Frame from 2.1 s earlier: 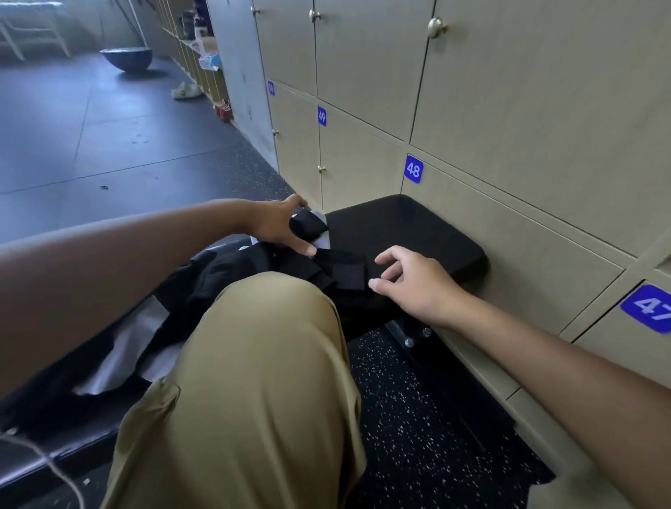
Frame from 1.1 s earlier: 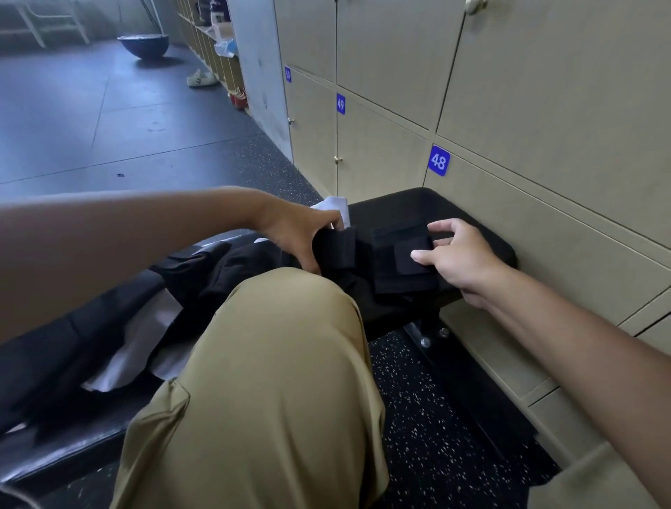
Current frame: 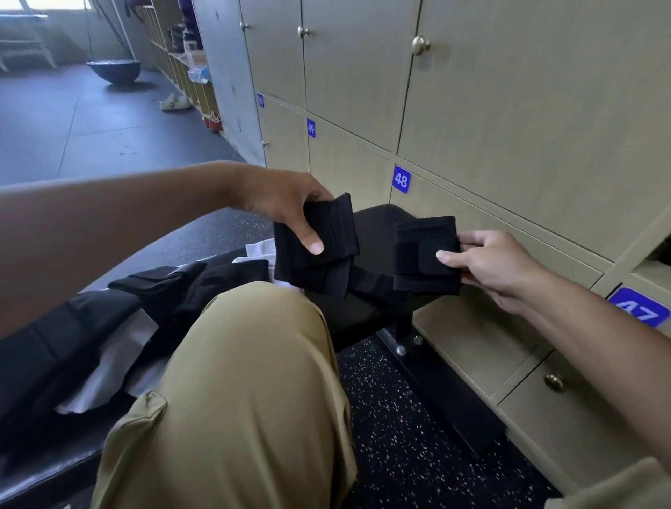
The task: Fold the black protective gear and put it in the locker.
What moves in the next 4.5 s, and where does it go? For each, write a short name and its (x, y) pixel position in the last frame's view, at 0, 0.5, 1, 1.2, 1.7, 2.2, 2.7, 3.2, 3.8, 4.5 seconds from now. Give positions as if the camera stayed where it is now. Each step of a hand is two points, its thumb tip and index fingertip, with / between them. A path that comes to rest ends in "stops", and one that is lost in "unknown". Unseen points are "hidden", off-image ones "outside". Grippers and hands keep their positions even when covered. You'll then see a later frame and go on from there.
black folded wrist wrap: (427, 255) (567, 252) outside outside outside outside outside outside outside outside
black folded wrist wrap: (319, 231) (437, 206) (549, 215) (576, 225) (608, 240) (636, 252) (625, 262) (635, 268) (625, 263) outside
black folded wrist wrap: (318, 273) (468, 247) (652, 250) outside outside outside outside outside outside outside
left hand: (319, 252)/(335, 236) (452, 226)/(444, 223) (580, 214)/(564, 224) (618, 218)/(606, 225) (647, 237)/(640, 234) outside (667, 255)/(664, 245) outside (664, 256)/(659, 247) outside
right hand: (438, 257)/(440, 241) (575, 257)/(569, 241) outside outside outside outside outside outside outside outside

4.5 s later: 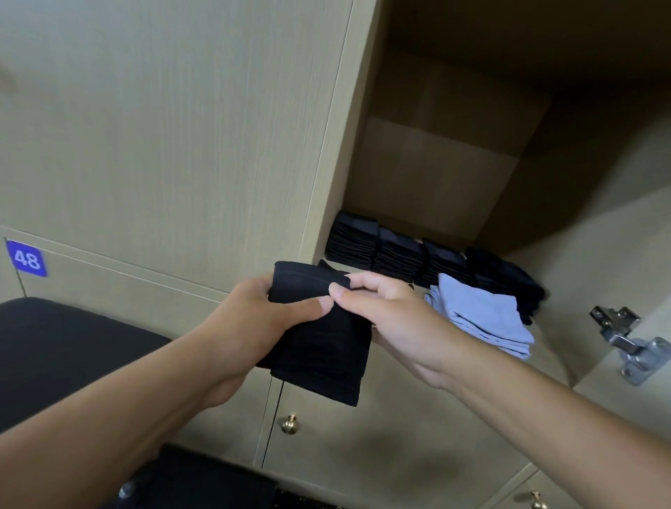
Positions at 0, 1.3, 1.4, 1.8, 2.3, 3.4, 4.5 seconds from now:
black folded wrist wrap: (318, 325) (384, 256) (374, 258) (362, 304) (366, 306) (414, 231) (400, 237)
black folded wrist wrap: (325, 362) (334, 338) (333, 330) (340, 349) (330, 343) (336, 328) (334, 328)
left hand: (330, 303)/(330, 290) (326, 343)/(328, 321) (321, 328)/(330, 318) (333, 299)/(343, 309) (336, 307)/(329, 301) (334, 305)/(328, 307) (332, 306)/(330, 309)
right hand: (328, 287)/(327, 290) (420, 249)/(415, 247) (410, 253)/(405, 253) (383, 297)/(392, 292) (384, 294)/(391, 283) (432, 229)/(426, 218) (417, 239)/(417, 235)

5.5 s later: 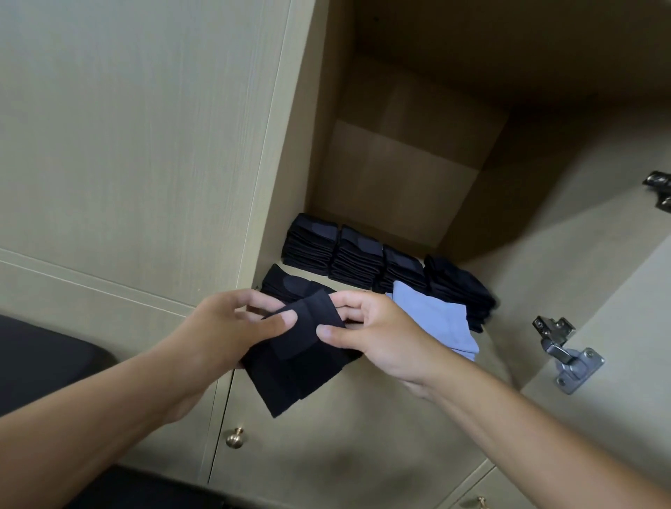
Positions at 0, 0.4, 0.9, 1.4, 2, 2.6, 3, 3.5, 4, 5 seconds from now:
black folded wrist wrap: (297, 349) (300, 316) (311, 330) (395, 273) (419, 236) (401, 248) (399, 256) (399, 256) (399, 256) hidden
left hand: (292, 317)/(292, 316) (284, 320)/(277, 309) (295, 321)/(295, 318) (286, 346)/(284, 352) (298, 352)/(293, 358) (300, 357)/(293, 356) (301, 352)/(293, 346) (272, 344)/(262, 343) (209, 331)/(198, 336) outside
right hand: (319, 330)/(310, 309) (322, 318)/(325, 301) (331, 324)/(318, 305) (404, 279)/(399, 261) (436, 243)/(430, 229) (423, 251)/(415, 246) (435, 243)/(429, 248) (399, 264)/(391, 265) (288, 323)/(285, 325) outside

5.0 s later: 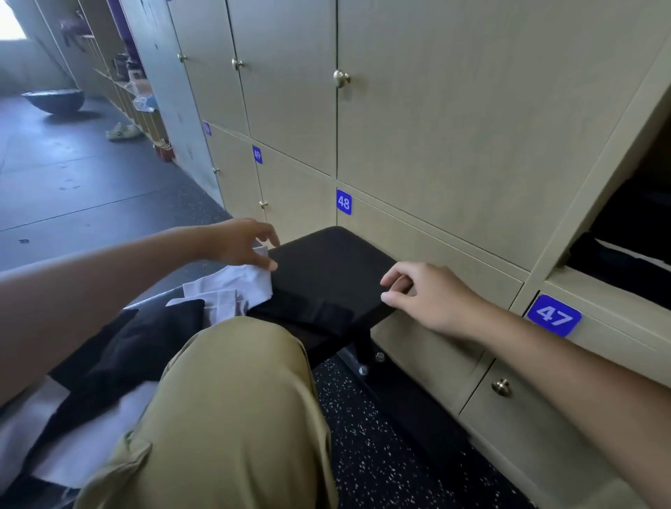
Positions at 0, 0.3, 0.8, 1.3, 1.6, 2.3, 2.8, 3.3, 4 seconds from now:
narrow black strap: (304, 312) (304, 312) (303, 310) (348, 296) (370, 252) (405, 235) (426, 257) (465, 256) (530, 248)
light blue folded sleeve: (208, 301) (208, 301) (218, 301) (214, 289) (241, 257) (332, 287) (324, 300) (326, 298) (445, 294)
light blue folded sleeve: (246, 285) (247, 276) (235, 277) (239, 281) (239, 281) (359, 244) (350, 252) (362, 243) (362, 243)
left hand: (273, 268)/(276, 248) (240, 311)/(250, 247) (230, 327)/(239, 307) (226, 280)/(227, 269) (255, 237)/(233, 230) (350, 261)/(351, 239) (338, 279)/(336, 280) (347, 271)/(337, 275) (466, 251)/(461, 272)
right hand: (382, 294)/(384, 288) (329, 310)/(337, 296) (323, 323)/(333, 312) (371, 294)/(373, 300) (401, 251)/(399, 256) (429, 235)/(426, 236) (456, 250)/(454, 251) (490, 254)/(485, 258) (563, 260)/(567, 268)

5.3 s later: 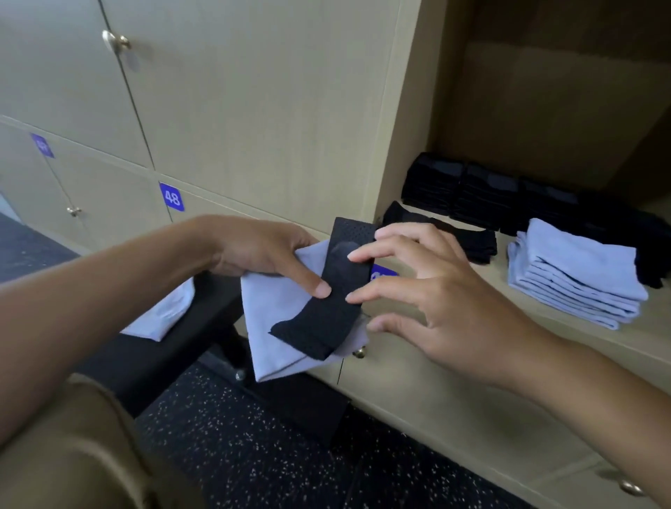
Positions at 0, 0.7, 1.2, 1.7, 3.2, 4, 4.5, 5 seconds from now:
narrow black strap: (335, 291) (322, 373) (340, 337) (420, 250) (431, 229) (432, 229) (437, 218) (437, 218)
light blue folded sleeve: (288, 315) (282, 349) (290, 345) (322, 324) (318, 325) (324, 301) (343, 282) (357, 278)
left hand: (323, 296)/(331, 294) (325, 341)/(335, 340) (336, 321)/(338, 316) (338, 296)/(347, 308) (339, 299)/(345, 308) (342, 273)/(346, 283) (357, 242)/(365, 254) (370, 234)/(369, 237)
right hand: (366, 321)/(354, 302) (353, 379)/(336, 328) (360, 354)/(355, 318) (428, 284)/(429, 251) (408, 232)/(405, 202) (410, 231)/(409, 203) (391, 239)/(387, 238) (392, 243)/(380, 251)

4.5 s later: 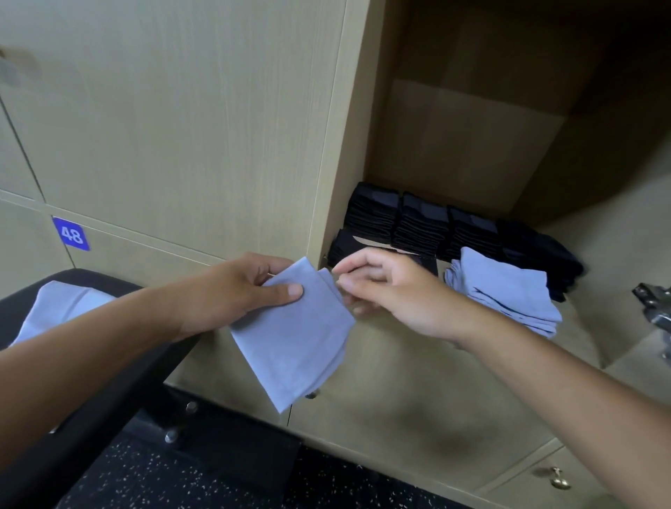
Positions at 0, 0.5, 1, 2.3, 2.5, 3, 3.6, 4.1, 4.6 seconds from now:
light blue folded sleeve: (292, 334) (308, 331) (308, 345) (425, 287) (440, 259) (495, 239) (509, 276) (510, 275) (494, 298)
left hand: (306, 289)/(314, 299) (319, 284)/(319, 285) (323, 288)/(318, 296) (414, 254)/(394, 252) (414, 226)/(389, 215) (460, 244)/(465, 224) (497, 277)/(486, 259) (485, 256)/(480, 248) (421, 261)/(420, 261)
right hand: (341, 282)/(335, 279) (342, 287)/(330, 298) (335, 281)/(314, 294) (435, 271)/(434, 237) (465, 262)/(484, 219) (527, 255)/(514, 235) (523, 291)/(530, 258) (530, 267)/(540, 249) (469, 261)/(459, 257)

